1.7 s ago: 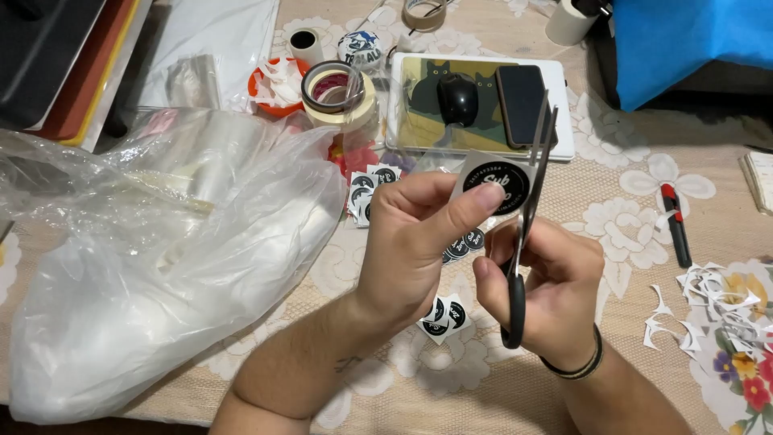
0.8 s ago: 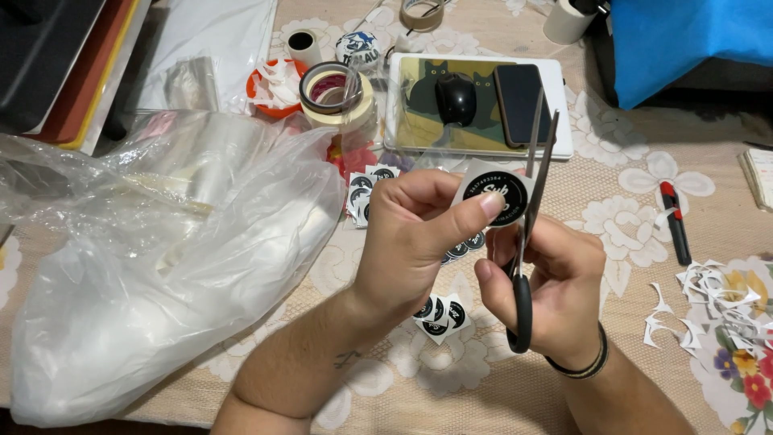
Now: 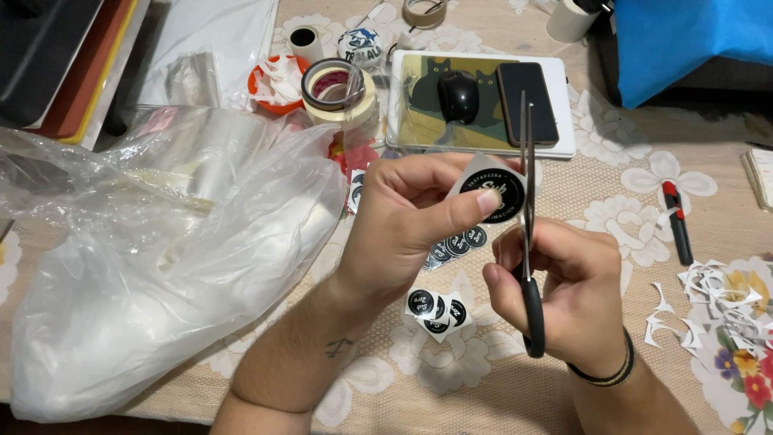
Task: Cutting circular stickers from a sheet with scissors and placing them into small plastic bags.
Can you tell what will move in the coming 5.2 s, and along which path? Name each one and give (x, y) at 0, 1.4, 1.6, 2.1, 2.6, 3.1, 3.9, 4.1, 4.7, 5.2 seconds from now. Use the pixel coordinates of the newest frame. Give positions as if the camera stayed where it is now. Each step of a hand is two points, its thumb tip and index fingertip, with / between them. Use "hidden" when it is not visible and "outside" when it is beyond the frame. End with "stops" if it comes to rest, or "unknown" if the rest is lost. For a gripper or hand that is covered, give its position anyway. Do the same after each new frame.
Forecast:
black-handled scissors: (528, 232) (532, 244) (531, 244) (535, 269) (534, 228) (533, 231) (533, 238) (535, 241) (538, 245) (538, 252)
round black logo sticker: (492, 195) (493, 222) (492, 223) (488, 234) (500, 189) (501, 199) (495, 199) (498, 207) (496, 213) (492, 223)
left hand: (494, 199)/(487, 204) (496, 228)/(479, 233) (495, 229)/(477, 235) (499, 241)/(483, 238) (506, 199)/(512, 188) (510, 207)/(503, 226) (503, 208)/(505, 194) (509, 215)/(501, 217) (505, 224)/(499, 220) (502, 231)/(460, 238)
right hand: (484, 265)/(506, 272) (495, 284)/(525, 293) (496, 285)/(527, 294) (505, 303)/(532, 309) (487, 260)/(507, 265) (485, 260)/(507, 265) (489, 270)/(512, 277) (491, 272)/(512, 272) (496, 277)/(519, 284) (503, 292)/(529, 301)

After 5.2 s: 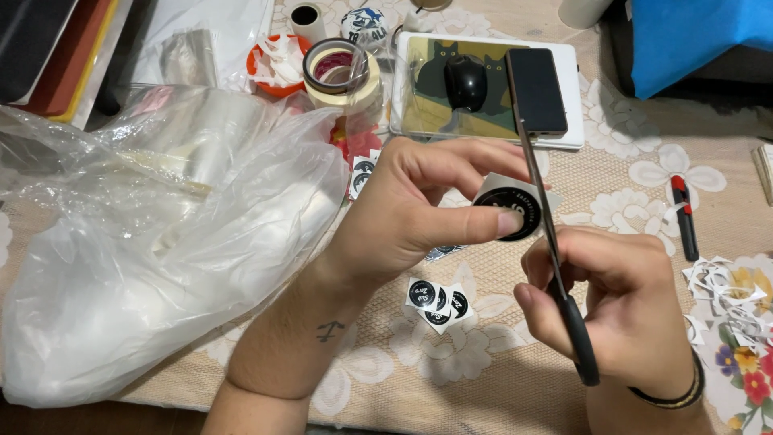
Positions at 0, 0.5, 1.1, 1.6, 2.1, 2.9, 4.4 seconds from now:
black-handled scissors: (552, 244) (553, 222) (549, 216) (547, 217) (544, 224) (531, 208) (542, 217)
round black logo sticker: (507, 213) (524, 177) (521, 187) (516, 186) (510, 188) (505, 171) (510, 178)
left hand: (517, 222)/(473, 228) (530, 192)/(533, 177) (527, 194)/(530, 191) (526, 192)/(525, 194) (519, 199)/(518, 188) (513, 174)/(516, 174) (523, 187)/(523, 171)
right hand: (513, 285)/(541, 295) (500, 257)/(522, 263) (498, 248)/(520, 254) (499, 252)/(521, 254) (500, 261)/(519, 266) (483, 242)/(506, 252) (498, 253)/(519, 261)

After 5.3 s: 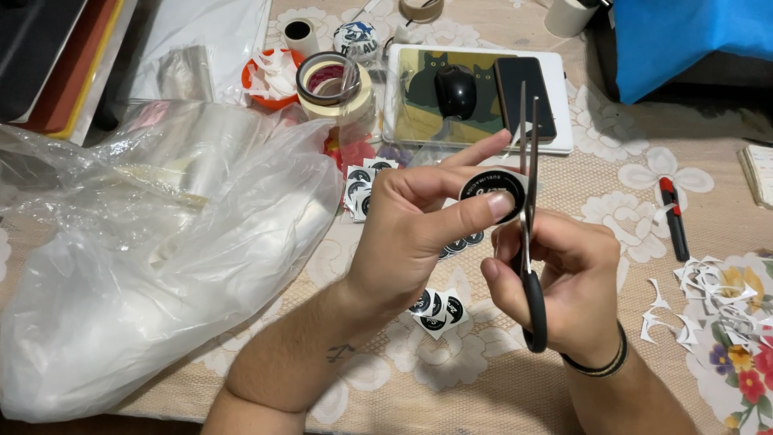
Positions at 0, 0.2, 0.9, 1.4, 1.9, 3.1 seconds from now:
round black logo sticker: (492, 197) (492, 200) (498, 189) (493, 205) (484, 203) (479, 210)
left hand: (507, 204)/(505, 203) (506, 209)/(507, 196) (507, 200)/(513, 188) (508, 210)/(513, 200) (503, 213)/(503, 213) (496, 219)/(503, 211)

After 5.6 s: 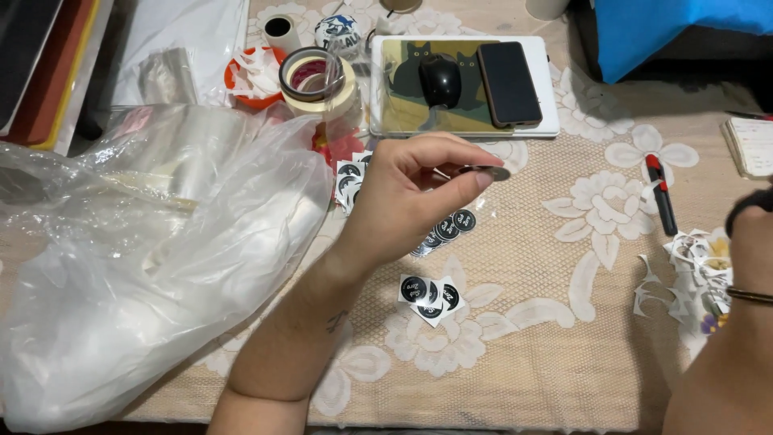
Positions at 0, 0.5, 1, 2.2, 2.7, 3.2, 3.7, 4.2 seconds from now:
black-handled scissors: (751, 208) (525, 97) (520, 141) (640, 178) (729, 246) (700, 225) (751, 260) (697, 235)
round black logo sticker: (486, 173) (463, 134) (479, 140) hidden (559, 222) (540, 225) (564, 241) (531, 228)
small clear bag of round stickers: (444, 226) (444, 226) (445, 201) (545, 127) (561, 153) (569, 155) (560, 167) (562, 163)
left hand: (491, 176)/(502, 163) (465, 142)/(468, 121) (445, 177)/(439, 146) (489, 184)/(473, 179) (520, 216)/(494, 222) (523, 231)/(509, 231) (548, 248)/(500, 259) (540, 241)/(501, 245)
right hand: (749, 195)/(754, 179) (471, 138)/(488, 126) (486, 142)/(497, 145) (558, 180)/(578, 177) (606, 221)/(648, 221) (580, 222)/(619, 216) (632, 211)/(701, 243) (579, 224)/(620, 238)

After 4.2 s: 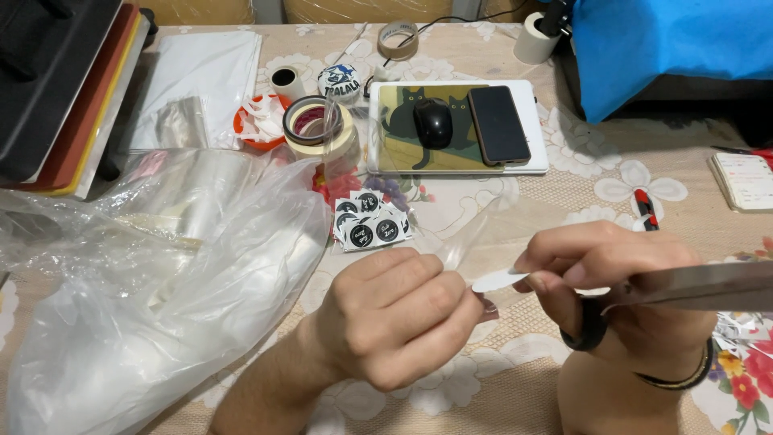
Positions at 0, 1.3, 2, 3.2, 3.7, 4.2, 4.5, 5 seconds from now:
black-handled scissors: (646, 292) (573, 317) (692, 269) (498, 224) (492, 237) (576, 228) (584, 231) (511, 266)
small clear bag of round stickers: (498, 242) (527, 250) (541, 262) (478, 250) (445, 266) stops
black logo sticker on square backing: (410, 326) (410, 326) (410, 326) (414, 322) (438, 263) (499, 231) (499, 235) (473, 235)
left hand: (495, 301)/(464, 301) (499, 298)/(469, 273) (485, 306)/(478, 233) (403, 329)/(417, 313) (440, 266)/(448, 255) (492, 227)/(497, 224) (515, 243)/(509, 244) (479, 224)/(480, 239)
right hand: (542, 278)/(580, 292) (542, 283)/(535, 280) (578, 226)/(609, 238) (489, 252)/(502, 232) (459, 252)/(468, 226) (507, 250)/(540, 244) (509, 251)/(544, 250) (464, 298)/(488, 286)

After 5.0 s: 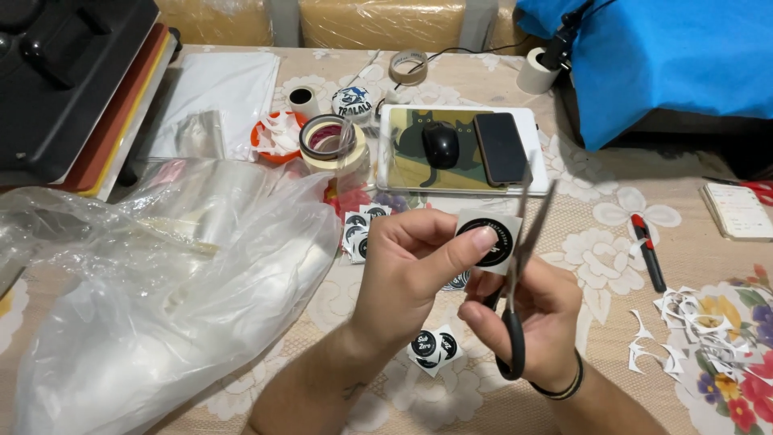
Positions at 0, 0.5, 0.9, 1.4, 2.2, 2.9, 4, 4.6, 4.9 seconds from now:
black-handled scissors: (516, 275) (605, 242) (599, 257) (508, 277) (506, 274) (510, 271) (506, 277) stops
black logo sticker on square backing: (486, 242) (510, 243) (501, 245) (484, 243) (482, 240) (483, 244) (475, 252) (471, 259) (467, 261)
left hand: (489, 233)/(489, 248) (469, 206)/(507, 230) (510, 242)/(508, 250) (495, 234)/(482, 266) (493, 231)/(480, 262) (496, 238)/(488, 260) (487, 251)/(485, 247) (485, 257)/(481, 262) (482, 260)/(479, 261)
right hand: (472, 304)/(493, 295) (529, 261)/(559, 266) (516, 273)/(544, 277) (463, 301)/(482, 304) (462, 294)/(482, 302) (465, 293)/(483, 296) (466, 302)/(482, 304) (468, 311)/(487, 311) (472, 310)/(494, 317)

